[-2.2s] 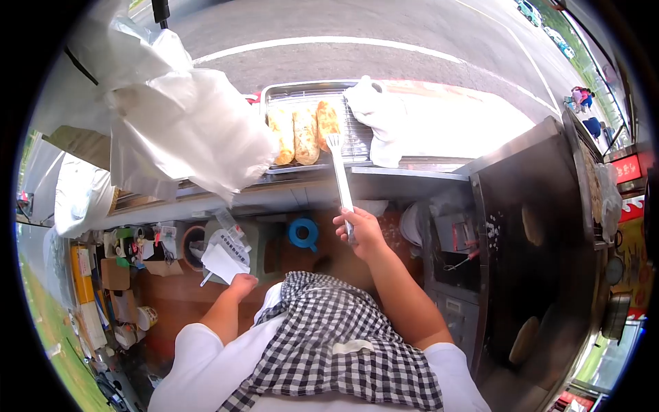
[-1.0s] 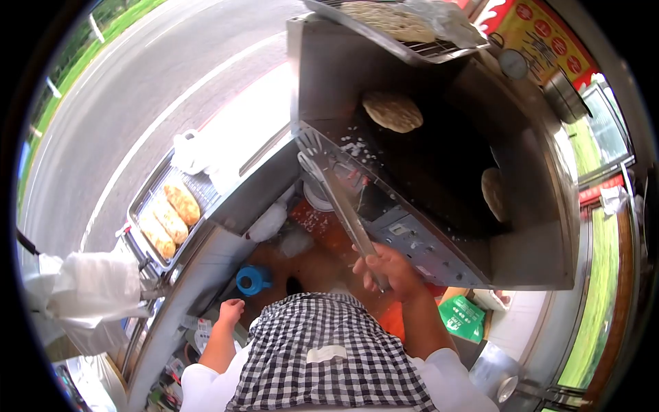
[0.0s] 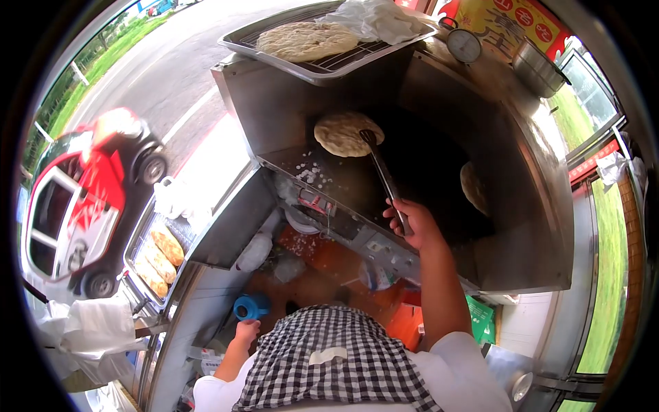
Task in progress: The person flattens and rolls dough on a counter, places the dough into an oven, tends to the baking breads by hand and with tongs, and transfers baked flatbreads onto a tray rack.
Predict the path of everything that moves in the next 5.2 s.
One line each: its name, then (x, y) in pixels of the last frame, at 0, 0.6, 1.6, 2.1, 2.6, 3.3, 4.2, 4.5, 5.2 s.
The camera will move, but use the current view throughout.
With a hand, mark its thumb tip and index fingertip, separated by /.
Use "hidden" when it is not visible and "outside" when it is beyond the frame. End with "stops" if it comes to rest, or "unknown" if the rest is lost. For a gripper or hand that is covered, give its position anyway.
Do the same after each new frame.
long metal tongs: (386, 180) (426, 250) (406, 254) (390, 227) (396, 220) (403, 210) (387, 159) (382, 157) (421, 245)
round flatbread: (348, 134) (421, 181) (468, 197) stops
round flatbread: hidden hidden (350, 114) (350, 114) (350, 114) (350, 114) (350, 114) (345, 120) (407, 171)
left hand: (259, 322)/(257, 322) (258, 308)/(258, 307) (247, 311)/(247, 312) (245, 319)/(245, 321) (248, 329)/(248, 331) (249, 323)/(249, 324) (256, 330)/(255, 330) (258, 331)/(257, 330) (256, 307)/(256, 307)
right hand: (397, 201)/(389, 203) (430, 282)/(422, 276) (400, 288)/(394, 281) (395, 257)/(387, 252) unknown

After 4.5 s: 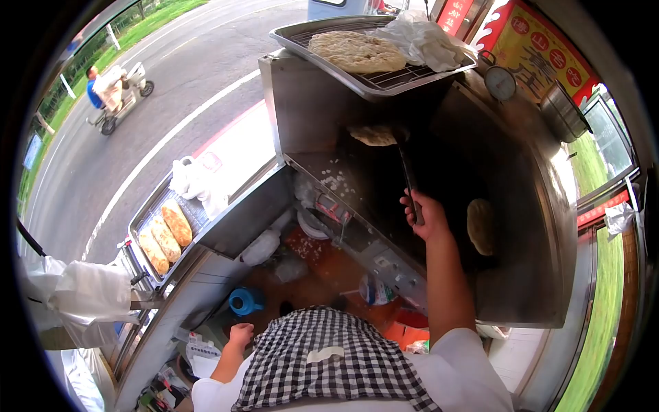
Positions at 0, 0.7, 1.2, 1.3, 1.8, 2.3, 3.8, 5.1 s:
long metal tongs: (408, 177) (432, 267) (423, 291) (426, 288) (417, 285) (435, 275) (418, 237) (417, 251)
round flatbread: (377, 135) (431, 196) (452, 235) (457, 234) (455, 239) (461, 240) (485, 232) (485, 232)
browned round flatbread: (493, 218) (493, 218) (493, 218) (493, 218) (493, 218) (493, 218) (493, 218) (409, 181)
left hand: (253, 325)/(252, 324) (255, 301)/(254, 301) (246, 308)/(245, 308) (243, 307)/(242, 307) (234, 316)/(232, 315) (237, 308)/(235, 307) (244, 318)/(243, 316) (246, 312)/(244, 312)
right hand: (413, 191)/(407, 193) (428, 294)/(421, 289) (413, 316)/(407, 309) (415, 312)/(409, 304) (402, 308)/(398, 302) (423, 289)/(418, 288) (413, 262)/(406, 259) (419, 282)/(412, 278)

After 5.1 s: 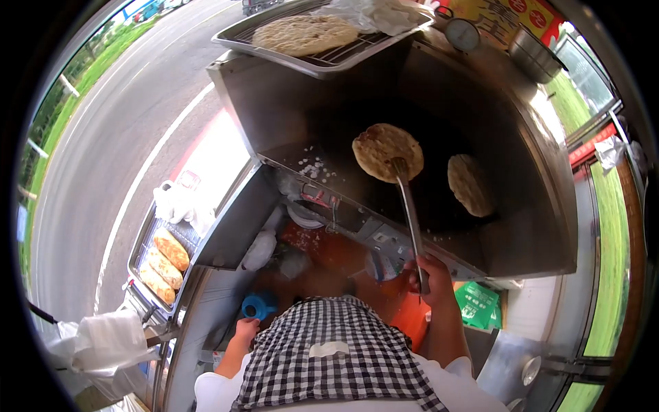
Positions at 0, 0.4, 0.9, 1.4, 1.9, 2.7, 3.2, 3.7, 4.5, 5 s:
long metal tongs: (412, 221) (407, 235) (409, 225) (451, 206) (435, 88) (361, 34) (454, 69) (448, 97) (410, 215) (410, 175)
browned round flatbread: (387, 152) (398, 168) (399, 167) (447, 121) outside (306, 30) stops
left hand: (259, 320)/(258, 320) (253, 292)/(254, 293) (252, 320)/(251, 321) (257, 310)/(257, 310) (258, 328)/(258, 329) (260, 329)/(260, 329) (259, 327)/(259, 328) (258, 322)/(258, 323) (243, 324)/(243, 325) (266, 333)/(266, 335)
right hand: (421, 253)/(412, 250) (410, 267)/(402, 263) (411, 256)/(403, 251) (445, 252)/(438, 236) (445, 137)/(435, 124) (416, 87)/(417, 47) (499, 148)/(516, 83) (452, 188)/(475, 154) (409, 246)/(398, 243) (413, 216)/(399, 215)

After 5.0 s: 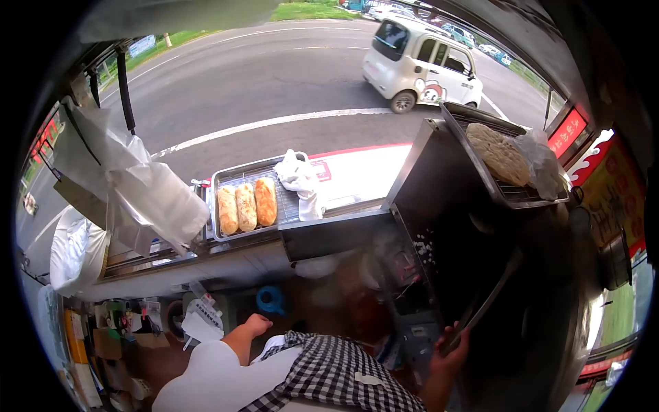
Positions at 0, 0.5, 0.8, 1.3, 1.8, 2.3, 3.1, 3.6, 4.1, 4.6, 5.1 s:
long metal tongs: (487, 301) (485, 303) (478, 302) (459, 300) (444, 337) (467, 349) (480, 336) (488, 294) (485, 280) (468, 327) (454, 272)
round flatbread: (480, 221) (480, 221) (480, 221) (480, 221) (480, 221) (480, 221) (480, 221) (480, 221) (472, 236) (487, 280) (478, 251)
left hand: (272, 324)/(269, 325) (282, 327)/(279, 327) (274, 342)/(271, 342) (260, 326)/(258, 325) (238, 331)/(237, 331) (257, 334)/(257, 333) (274, 346)/(273, 346) (274, 358)/(274, 359) (268, 353)/(268, 353) (264, 335)/(264, 334) (254, 328)/(254, 327)
right hand: (469, 329)/(458, 322) (468, 330)/(458, 323) (463, 327)/(453, 324) (443, 331)/(427, 326) (423, 363)/(414, 352) (439, 380)/(433, 369) (471, 360)/(461, 356) (486, 311)/(477, 313) (484, 294)/(478, 296) (460, 345)/(454, 342) (450, 289)/(444, 290)

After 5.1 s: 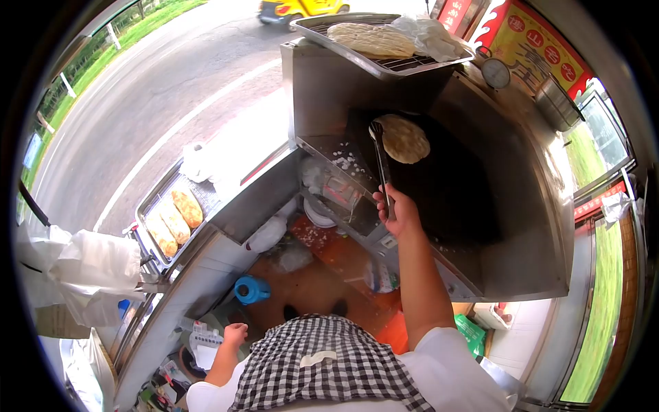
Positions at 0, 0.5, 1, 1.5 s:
long metal tongs: (383, 168) (395, 187) (381, 181) (386, 186)
round flatbread: (401, 139) (396, 137) (386, 135) (389, 138)
right hand: (389, 186)/(383, 190) (396, 205)/(389, 206) (382, 198)/(377, 200) (386, 204)/(381, 206)

